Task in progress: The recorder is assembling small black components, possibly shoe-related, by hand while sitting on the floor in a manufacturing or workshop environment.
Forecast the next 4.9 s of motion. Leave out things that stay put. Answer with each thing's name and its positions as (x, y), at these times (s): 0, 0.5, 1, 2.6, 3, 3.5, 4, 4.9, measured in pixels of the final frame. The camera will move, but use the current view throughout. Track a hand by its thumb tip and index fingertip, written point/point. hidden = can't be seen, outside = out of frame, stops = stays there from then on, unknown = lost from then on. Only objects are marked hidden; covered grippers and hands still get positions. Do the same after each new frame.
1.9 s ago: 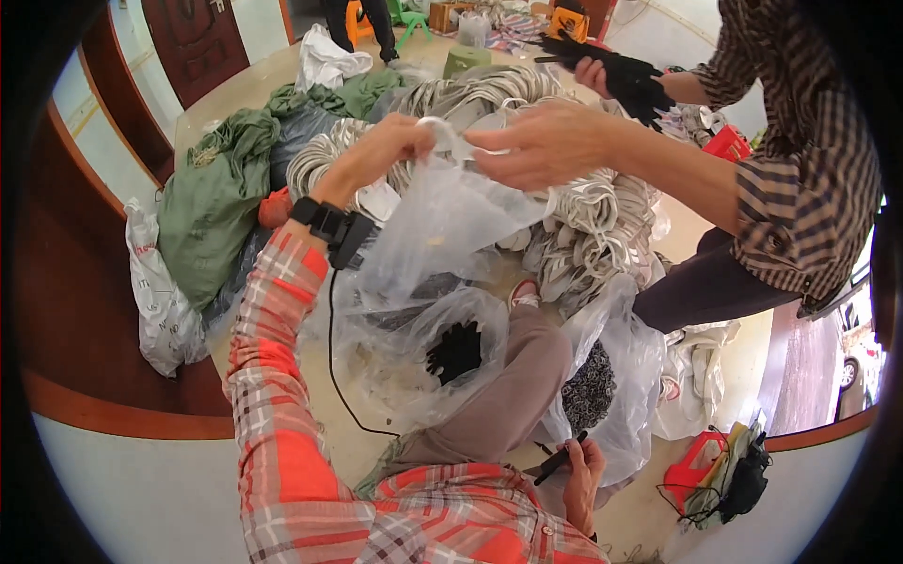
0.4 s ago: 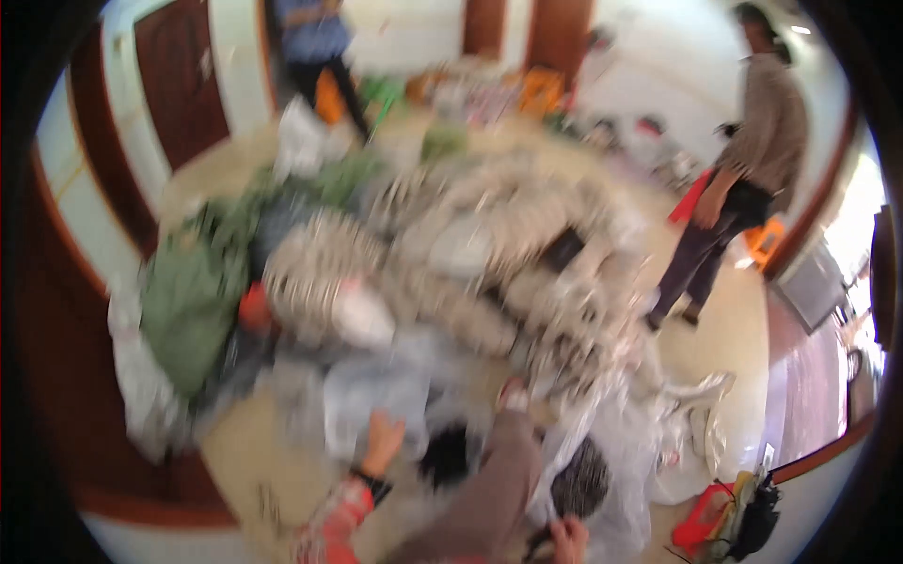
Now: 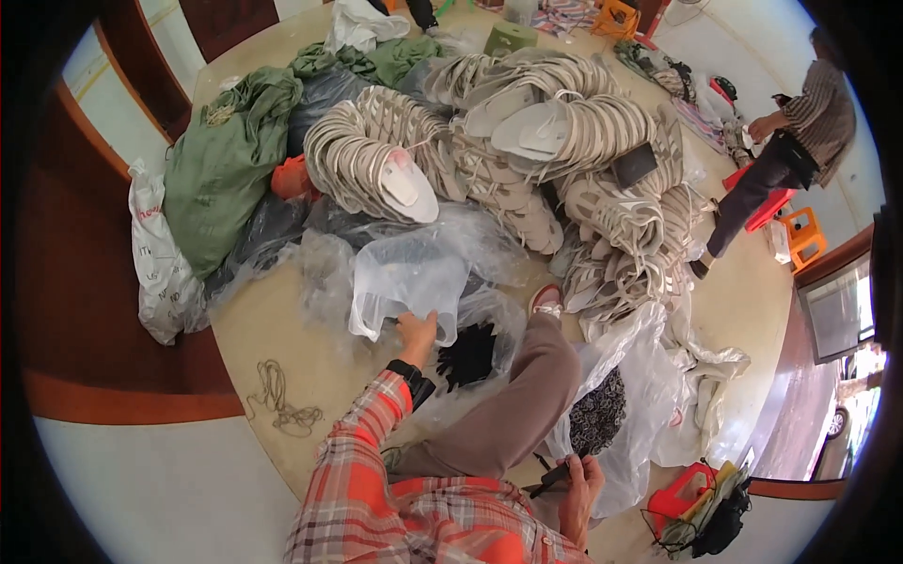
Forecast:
translucent white plastic bag with handles: (409, 279) (412, 253) (411, 258) (423, 280) stops
short black strap: (552, 478) (554, 478) hidden (565, 477) (571, 491) (567, 484) stops
left hand: (430, 313)/(415, 316) (462, 203)/(462, 212) (437, 268)/(437, 252) (537, 413)/(562, 381) (538, 415)/(563, 385) (535, 412)/(559, 380) (532, 411)/(555, 379) unknown
right hand: (578, 457)/(572, 464) (579, 459)/(575, 465) (577, 452)/(568, 460) (585, 466)/(581, 463) (594, 477)/(588, 483) (591, 471)/(584, 478) (587, 467)/(581, 474) (585, 465)/(581, 475)

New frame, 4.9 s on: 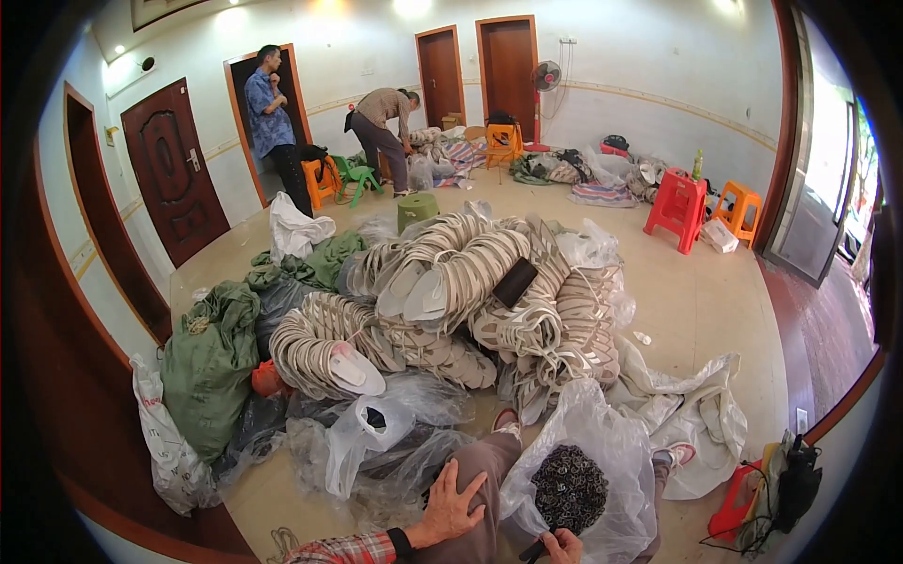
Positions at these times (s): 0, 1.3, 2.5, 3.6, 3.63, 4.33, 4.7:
right hand: (549, 533)/(551, 542) (526, 556)/(528, 547) outside outside outside outside (569, 557)/(568, 558)

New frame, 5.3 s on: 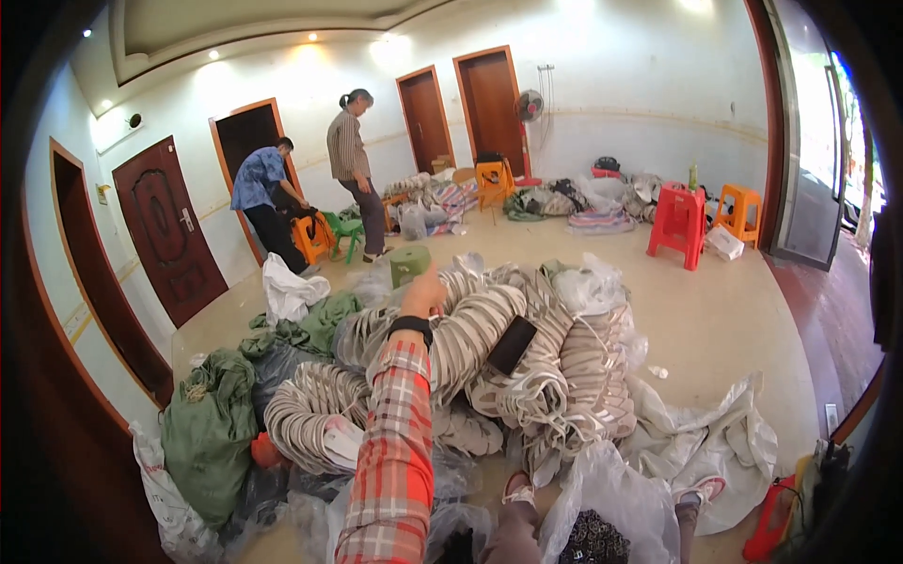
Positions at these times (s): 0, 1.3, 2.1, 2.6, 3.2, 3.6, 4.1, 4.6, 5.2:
translucent white plastic bag with handles: (340, 543) (340, 543) (340, 543) (340, 543) (340, 543) (358, 523) (373, 511) stops
left hand: (436, 292)/(430, 259) (448, 319)/(446, 282) (440, 288)/(432, 265) (509, 483)/(518, 470) outside (351, 540)/(344, 532) (330, 521)/(321, 517) outside outside

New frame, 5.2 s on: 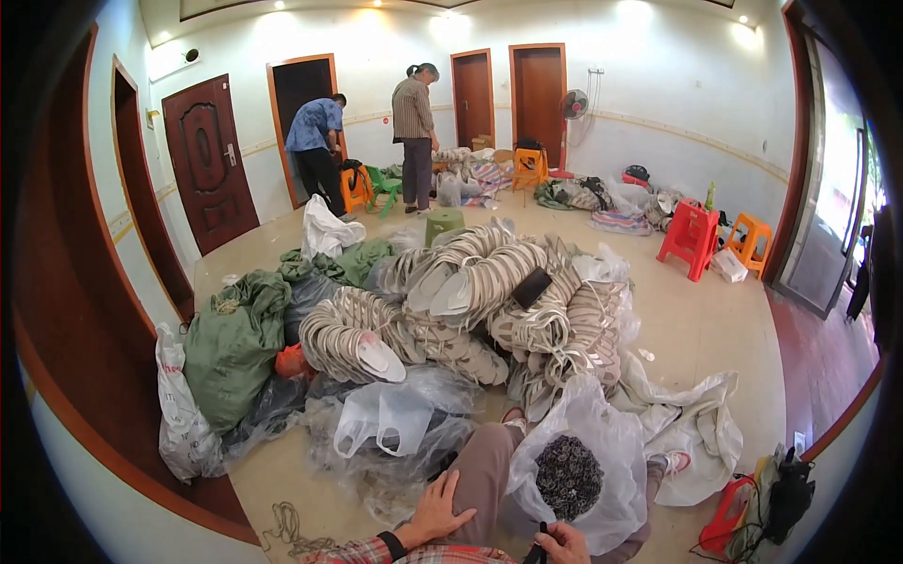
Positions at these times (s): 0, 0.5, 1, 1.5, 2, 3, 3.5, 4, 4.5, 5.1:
translucent white plastic bag with handles: (385, 417) (385, 417) (385, 417) (385, 417) (385, 417) (385, 417) (385, 417) (391, 400) (385, 402) (388, 392)
short black strap: (539, 546) (536, 548) (535, 542) (565, 529) (592, 515) (539, 553) (531, 553) (532, 523) (533, 493) (524, 562)
left hand: (474, 511)/(454, 473) (473, 510)/(453, 473) (469, 500)/(451, 467) (456, 444)/(449, 429) (490, 226)/(481, 199) (435, 497)/(430, 505) (404, 469)/(403, 473) (422, 375)/(414, 379) (398, 393)/(400, 396) (386, 409)/(389, 412)
right hand: (543, 534)/(548, 541) (541, 534)/(548, 541) (540, 530)/(543, 537) (543, 533)/(540, 539) (589, 520)/(584, 524) (541, 541)/(546, 543) (532, 537)/(534, 538) (529, 519)/(530, 523) (533, 496)/(532, 500) (526, 544)/(530, 544)

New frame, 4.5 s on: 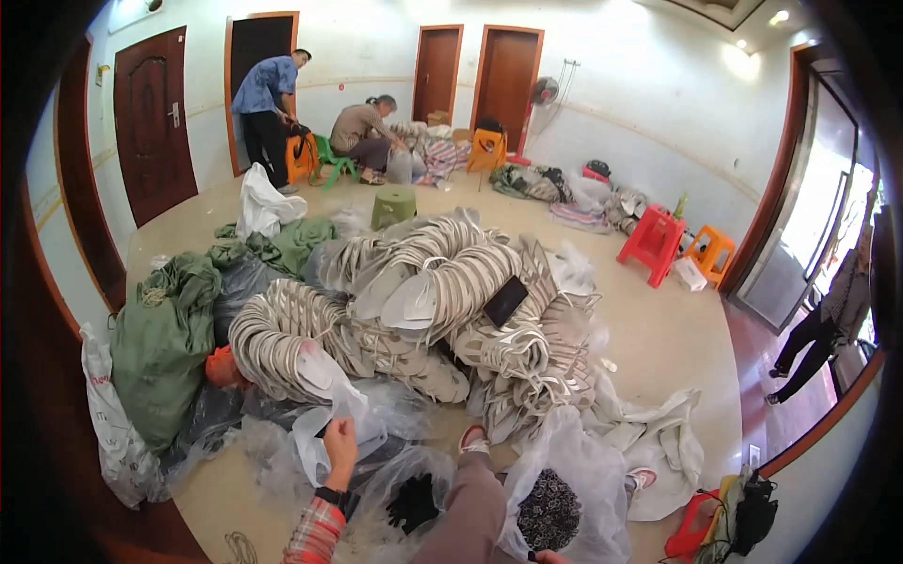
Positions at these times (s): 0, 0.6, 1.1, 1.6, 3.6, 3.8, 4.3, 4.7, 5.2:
short black strap: (532, 557) outside outside (368, 518) (469, 464) (526, 485) hidden hidden hidden
left hand: (354, 422)/(356, 424) (342, 441)/(345, 442) (391, 421)/(365, 423) (366, 445)/(364, 423) (368, 462)/(363, 454) (382, 469)/(371, 455) (402, 488)/(393, 480) (444, 536)/(439, 529) outside
right hand: (533, 561)/(530, 562) outside outside (360, 508)/(354, 499) (460, 440)/(446, 436) (547, 484)/(533, 475) outside/(684, 560) outside outside

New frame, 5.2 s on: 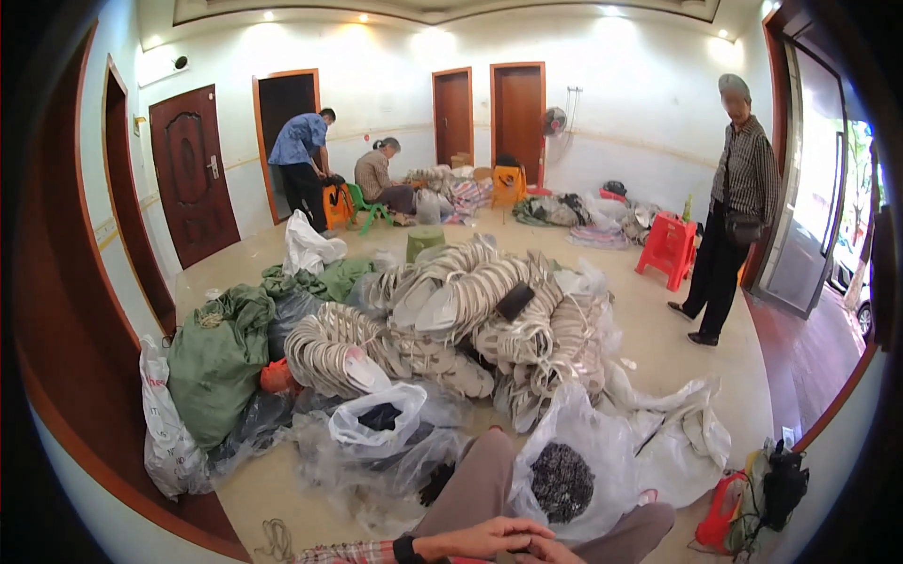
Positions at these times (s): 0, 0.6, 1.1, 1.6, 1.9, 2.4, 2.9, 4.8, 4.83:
short black strap: hidden (518, 550) (515, 552) (513, 546) (504, 512) (522, 497) (522, 503) hidden hidden
left hand: (534, 537)/(545, 538) (508, 553)/(523, 547) (515, 550)/(522, 557) (517, 535)/(525, 542) (513, 504)/(516, 513) (516, 501)/(519, 508) (519, 499)/(515, 506) (532, 511)/(538, 514) (536, 499)/(542, 502)
right hand: (522, 553)/(516, 549) (524, 557)/(534, 539) (535, 548)/(533, 538) (535, 539)/(530, 530) (519, 517)/(524, 501) (529, 496)/(528, 494) (529, 501)/(530, 499) (538, 511)/(542, 511) (545, 497)/(549, 501)

